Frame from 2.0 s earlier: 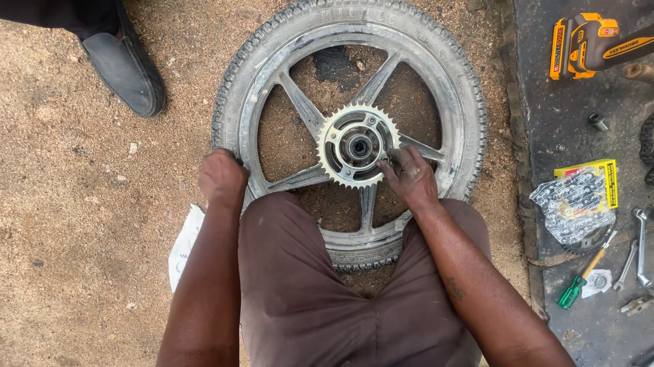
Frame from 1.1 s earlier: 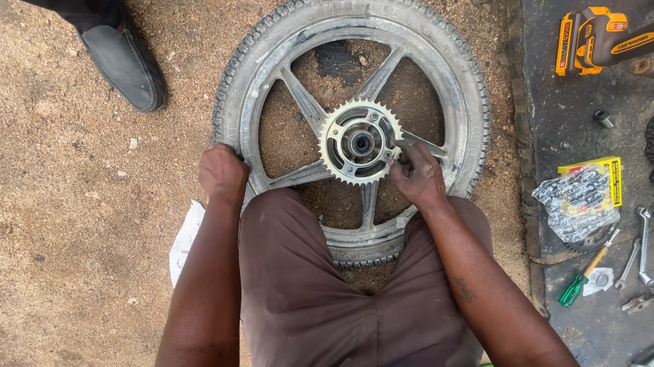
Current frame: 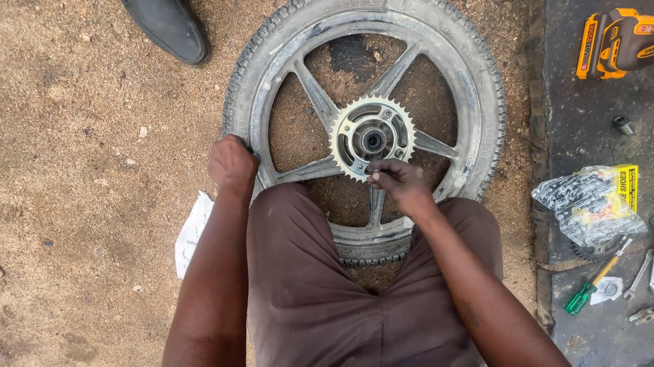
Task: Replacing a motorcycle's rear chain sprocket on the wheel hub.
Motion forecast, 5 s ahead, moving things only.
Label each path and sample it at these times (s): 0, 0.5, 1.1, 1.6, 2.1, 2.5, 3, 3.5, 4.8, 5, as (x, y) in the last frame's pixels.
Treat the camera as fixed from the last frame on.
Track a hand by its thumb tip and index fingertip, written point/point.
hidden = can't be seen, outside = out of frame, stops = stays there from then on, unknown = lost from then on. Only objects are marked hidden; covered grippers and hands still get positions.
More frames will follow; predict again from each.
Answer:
small steel sprocket nut: (371, 178) (359, 167) (361, 168) (363, 170) (370, 173) (373, 178) stops
small steel sprocket nut: hidden hidden hidden hidden hidden hidden hidden (595, 154) (364, 142) (362, 139)
left hand: (246, 156)/(235, 154) (246, 156)/(235, 152) (248, 157)/(237, 154) (250, 156)/(240, 153) (254, 157)/(240, 154) (272, 165)/(253, 157) (274, 173)/(260, 164) (280, 166)/(267, 156) (260, 159)/(253, 156) (259, 160)/(254, 157)
right hand: (380, 174)/(375, 166) (361, 175)/(359, 161) (356, 177)/(366, 159) (364, 177)/(371, 171) (365, 182)/(373, 174) (370, 193)/(380, 181) (633, 164)/(629, 161) (589, 159)/(600, 149) (359, 154)/(367, 137) (356, 151)/(371, 139)

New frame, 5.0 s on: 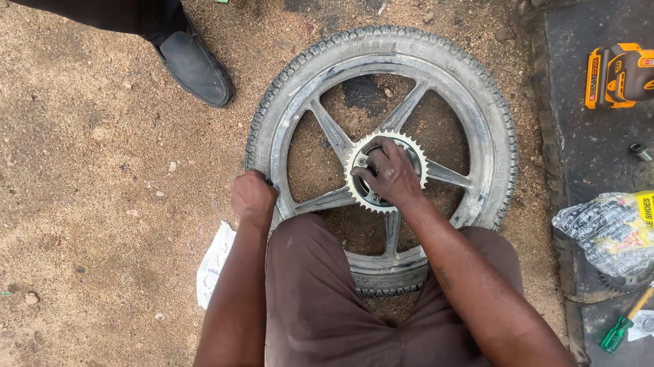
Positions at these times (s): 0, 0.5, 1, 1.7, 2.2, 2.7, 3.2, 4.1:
left hand: (267, 189)/(262, 186) (271, 192)/(264, 187) (276, 195)/(262, 189) (275, 191)/(266, 185) (279, 192)/(270, 186) (343, 185)/(326, 187) (506, 294)/(481, 227) (498, 236)/(454, 199)
right hand: (358, 173)/(370, 160) (367, 169)/(370, 150) (360, 166)/(370, 159) (420, 207)/(417, 198) (375, 189)/(387, 191) (409, 247)/(418, 210) (505, 279)/(476, 244) (644, 351)/(552, 333)

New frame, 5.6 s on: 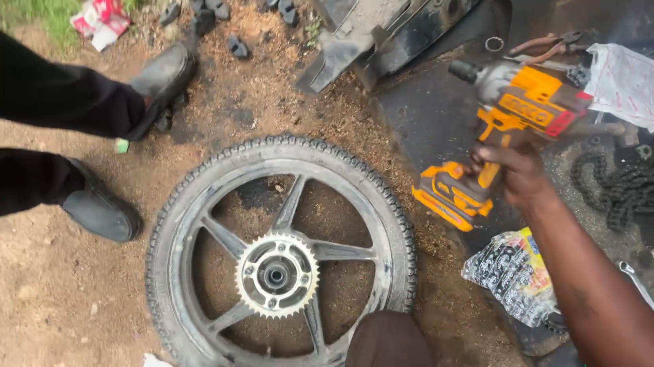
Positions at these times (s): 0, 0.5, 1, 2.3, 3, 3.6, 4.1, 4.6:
orange cordless impact wrench: (501, 143) (544, 340) outside outside outside outside (378, 248) (361, 205)
right hand: (482, 157)/(476, 139) outside outside outside outside outside (337, 302)/(347, 294) (327, 256)/(327, 237)

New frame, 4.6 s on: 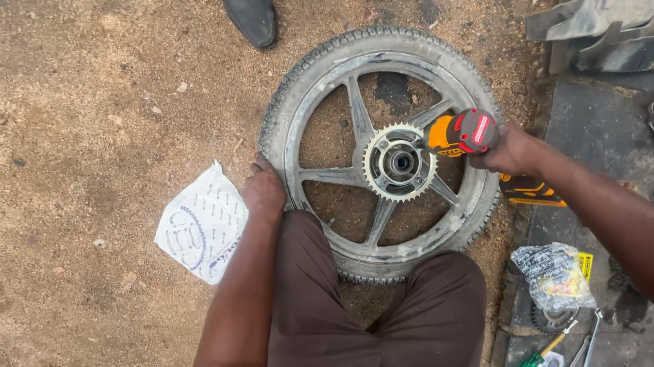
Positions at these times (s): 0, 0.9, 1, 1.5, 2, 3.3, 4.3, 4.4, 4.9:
orange cordless impact wrench: (480, 151) (499, 151) (493, 163) (426, 222) (428, 190) (457, 231) (450, 234) (448, 237) (489, 221)
right hand: (474, 165)/(474, 152) (510, 170)/(496, 140) (479, 186)/(480, 168) (411, 224)/(413, 223) (432, 202)/(431, 195) (441, 231)/(442, 225) (431, 231)/(432, 229) (428, 231)/(431, 230) (461, 225)/(461, 213)

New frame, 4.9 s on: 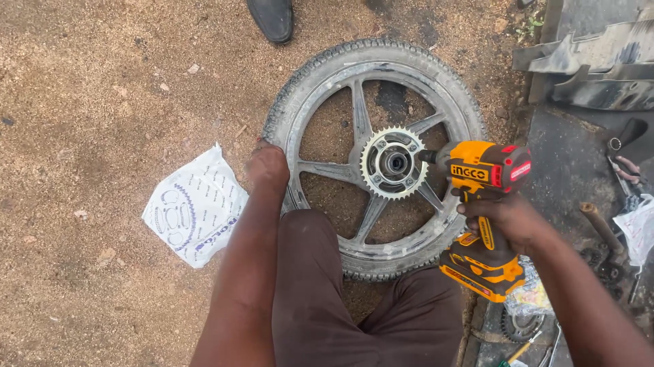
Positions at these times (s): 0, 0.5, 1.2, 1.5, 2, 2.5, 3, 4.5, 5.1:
orange cordless impact wrench: (484, 206) (420, 178) (432, 171) (440, 188) (447, 219) (456, 213) (440, 224) (512, 283) (416, 237)
left hand: (276, 160)/(257, 140) (277, 161)/(259, 145) (275, 163)/(255, 144) (274, 163)/(260, 147) (274, 162)/(263, 153) (273, 161)/(260, 150) (272, 157)/(257, 147) (333, 177)/(323, 160) (361, 179)/(353, 175)
right hand: (459, 209)/(459, 200) (401, 171)/(404, 172) (412, 177)/(420, 179) (422, 181)/(423, 181) (430, 213)/(431, 213) (435, 218)/(440, 214) (420, 217)/(425, 218) (500, 273)/(486, 259) (401, 234)/(401, 232)

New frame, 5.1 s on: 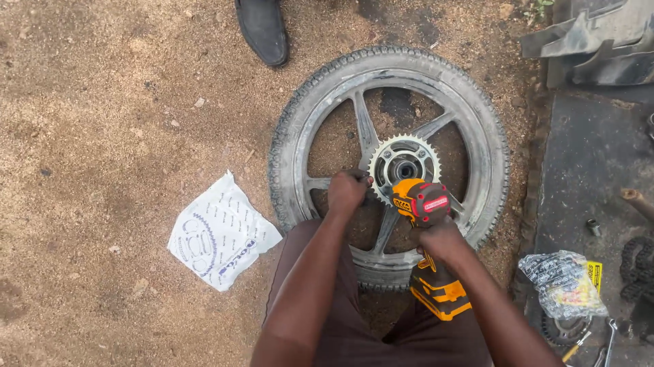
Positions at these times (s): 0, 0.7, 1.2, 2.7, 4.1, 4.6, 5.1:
orange cordless impact wrench: (429, 232) (419, 226) (422, 229) (480, 153) (449, 151) (439, 135) (452, 117)
left hand: (370, 178)/(362, 174) (370, 175)/(364, 172) (369, 172)/(365, 171) (374, 176)/(356, 162) stops
right hand: (413, 229)/(413, 228) (399, 225)/(406, 222) (404, 230)/(405, 225) (464, 165)/(470, 162) (442, 166)/(447, 159) (434, 151)/(426, 123) (450, 132)/(419, 115)

